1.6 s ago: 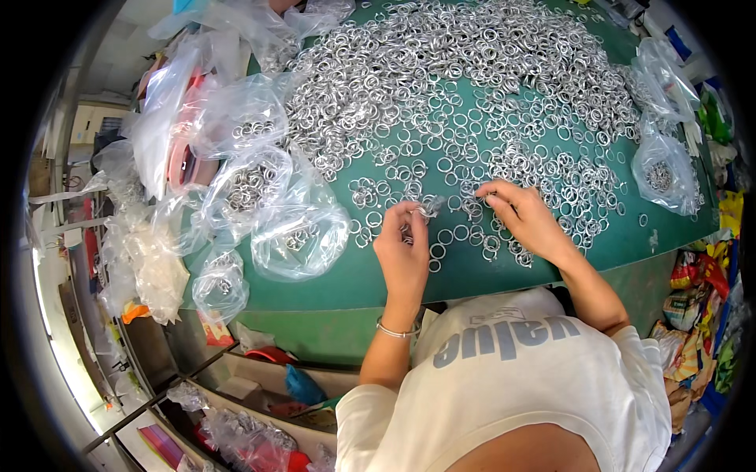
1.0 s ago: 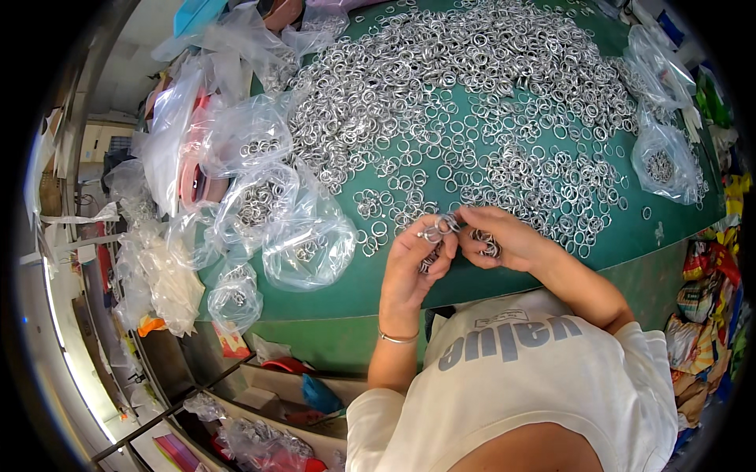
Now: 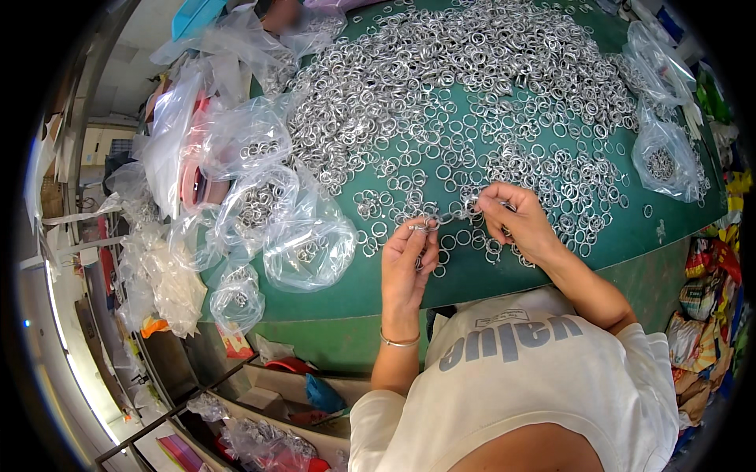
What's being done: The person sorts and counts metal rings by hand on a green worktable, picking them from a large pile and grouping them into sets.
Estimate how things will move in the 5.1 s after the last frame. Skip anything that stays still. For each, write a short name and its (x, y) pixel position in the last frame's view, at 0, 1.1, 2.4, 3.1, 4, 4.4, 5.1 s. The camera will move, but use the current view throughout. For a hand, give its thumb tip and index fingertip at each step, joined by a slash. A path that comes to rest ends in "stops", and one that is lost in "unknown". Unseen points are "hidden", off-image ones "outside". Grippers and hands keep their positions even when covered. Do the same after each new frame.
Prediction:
bunch of metal rings: (419, 254) (452, 250) (445, 243) (450, 251) (436, 257) (439, 254) (444, 248)
bunch of metal rings: (507, 219) hidden hidden hidden (494, 229) (497, 229) (510, 235)
left hand: (423, 231)/(430, 220) (474, 236)/(468, 229) (470, 232)/(474, 233) (471, 242)/(472, 251) (431, 218)/(448, 230) (447, 221)/(461, 231) (467, 232)/(467, 224)
right hand: (480, 202)/(477, 212) (478, 208)/(481, 224) (487, 225)/(491, 224) (486, 247)/(492, 246) (466, 241)/(467, 236) (471, 233)/(470, 225) (484, 206)/(479, 221)

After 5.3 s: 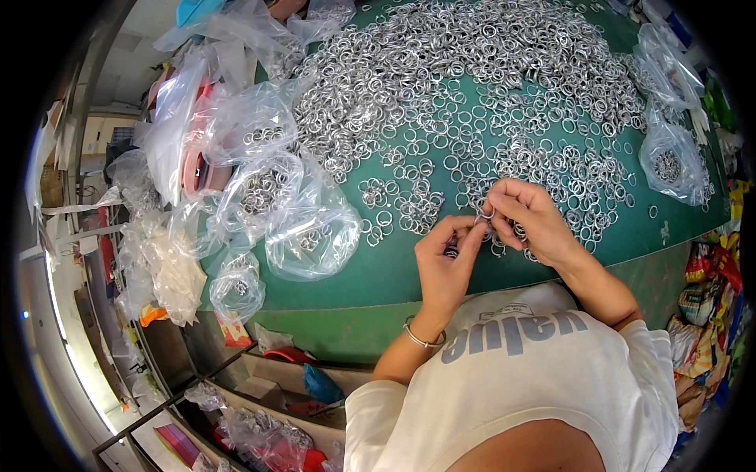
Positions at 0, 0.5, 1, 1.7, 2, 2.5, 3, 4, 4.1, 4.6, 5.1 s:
left hand: (481, 228)/(478, 223) (470, 226)/(467, 217) (452, 216)/(468, 223) (458, 218)/(470, 227) (460, 213)/(465, 228) (445, 206)/(459, 216) (449, 209)/(465, 213) (452, 218)/(468, 223) (451, 217)/(464, 216) (472, 229)/(471, 225) (457, 220)/(467, 229)
right hand: (494, 196)/(486, 212) (489, 204)/(489, 219) (483, 211)/(479, 220) (487, 216)/(487, 218) (487, 225)/(487, 227) (483, 232)/(486, 226) (475, 230)/(475, 215) (480, 226)/(486, 233) (483, 220)/(488, 232) (485, 228)/(488, 244) (479, 228)/(487, 230)

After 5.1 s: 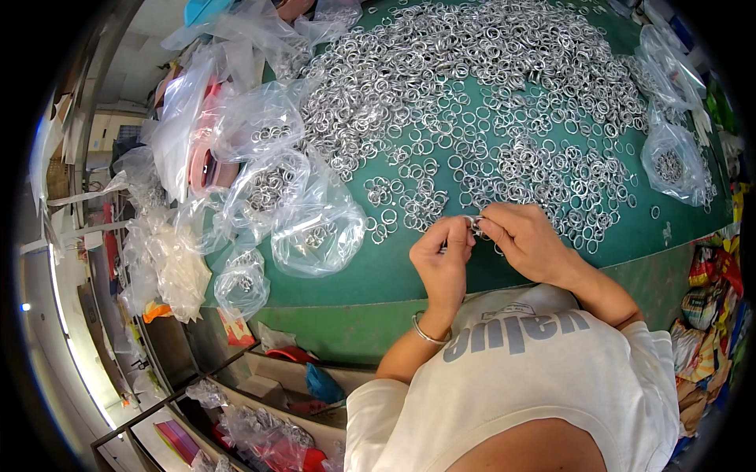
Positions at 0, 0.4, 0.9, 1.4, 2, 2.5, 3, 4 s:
bunch of metal rings: (451, 254) (449, 256) (449, 257) hidden hidden (467, 231) (460, 232) (441, 233)
left hand: (460, 218)/(471, 227) (471, 230)/(474, 248) (468, 228)/(473, 256) (467, 228)/(473, 259) (443, 208)/(462, 217) (494, 217)/(489, 207) (476, 212)/(491, 217) (466, 222)/(475, 225)
right hand: (482, 225)/(490, 228) (487, 240)/(496, 238) (486, 250)/(493, 244) (492, 251)/(497, 249) (499, 181)/(500, 196) (501, 191)/(491, 206) (501, 198)/(498, 203) (492, 217)/(489, 210)

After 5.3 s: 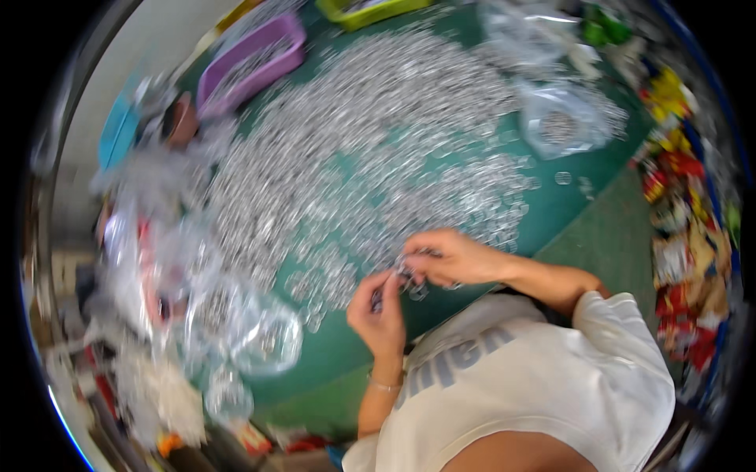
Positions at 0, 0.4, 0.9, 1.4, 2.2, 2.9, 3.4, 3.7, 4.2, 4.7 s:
bunch of metal rings: (377, 301) (394, 294) (418, 285) (438, 276) (397, 295) (415, 276) (422, 274) (424, 224) (503, 63) hidden
bunch of metal rings: (429, 253) (446, 246) (472, 236) (495, 227) (442, 247) (436, 245) (422, 274) (424, 224) (503, 63) hidden
left hand: (394, 279)/(392, 274) (457, 258)/(462, 247) (432, 251)/(439, 240) (413, 252)/(441, 229) (373, 274)/(378, 258) (387, 259)/(399, 232) (386, 259)/(407, 228) (433, 223)/(398, 198) (390, 232)/(369, 209) (373, 274)/(355, 252)
right hand: (410, 263)/(408, 269) (475, 238)/(469, 234) (621, 106)/(614, 108) (480, 192)/(470, 208) (445, 209)/(420, 212) (453, 218)/(417, 216) (414, 268)/(400, 251) (425, 216)/(413, 213) (502, 42)/(497, 46) (494, 71)/(491, 57)

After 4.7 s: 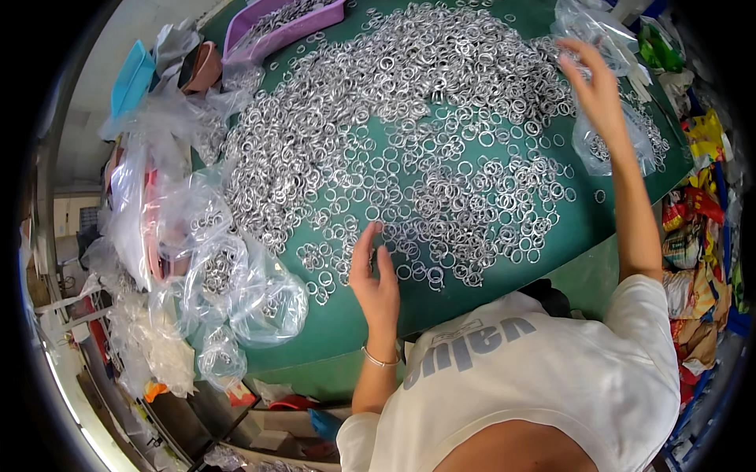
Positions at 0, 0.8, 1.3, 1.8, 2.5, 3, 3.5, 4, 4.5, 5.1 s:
left hand: (387, 249)/(372, 223) (412, 272)/(393, 244) (413, 277)/(419, 255) (388, 267)/(381, 253) (333, 271)/(333, 257) (352, 249)/(343, 237) (345, 248)/(345, 245) (340, 242)/(336, 235) (344, 244)/(339, 240) (363, 289)/(359, 286)
right hand: (556, 63)/(554, 47) (451, 274)/(434, 249) (491, 191)/(481, 182) (423, 206)/(424, 199) (413, 211)/(407, 200) (386, 231)/(377, 214) (392, 213)/(381, 212) (348, 205)/(340, 193) (361, 175)/(347, 181) (394, 204)/(393, 195)

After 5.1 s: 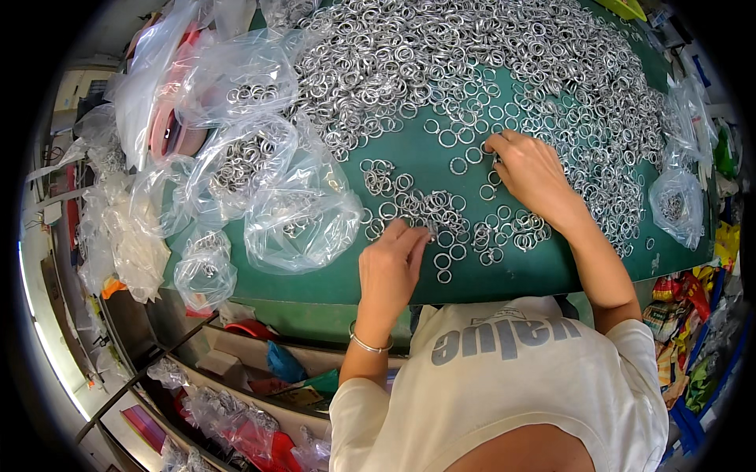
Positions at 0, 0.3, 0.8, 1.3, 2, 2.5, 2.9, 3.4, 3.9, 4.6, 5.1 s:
handful of silver rings: hidden hidden hidden (391, 222) (391, 236) (392, 246) (390, 265) hidden hidden hidden (426, 304)
small cluster of silver rings: hidden hidden hidden (432, 167) (437, 166) (404, 156) (445, 184) hidden hidden hidden hidden
left hand: (426, 239)/(424, 235) (404, 218)/(395, 208) (405, 211)/(398, 197) (408, 216)/(402, 209) (395, 197)/(376, 180) (406, 228)/(400, 226) (399, 242)/(398, 238) (400, 264)/(406, 254) (398, 248)/(387, 234) (434, 272)/(423, 262) (416, 283)/(431, 297)
right hand: (491, 162)/(493, 153) (407, 180)/(410, 166) (433, 164)/(432, 166) (437, 174)/(433, 173) (430, 145)/(435, 156) (387, 166)/(387, 151) (452, 172)/(455, 169) (434, 218)/(439, 211) (470, 196)/(469, 190) (508, 231)/(509, 219) (455, 236)/(447, 221)

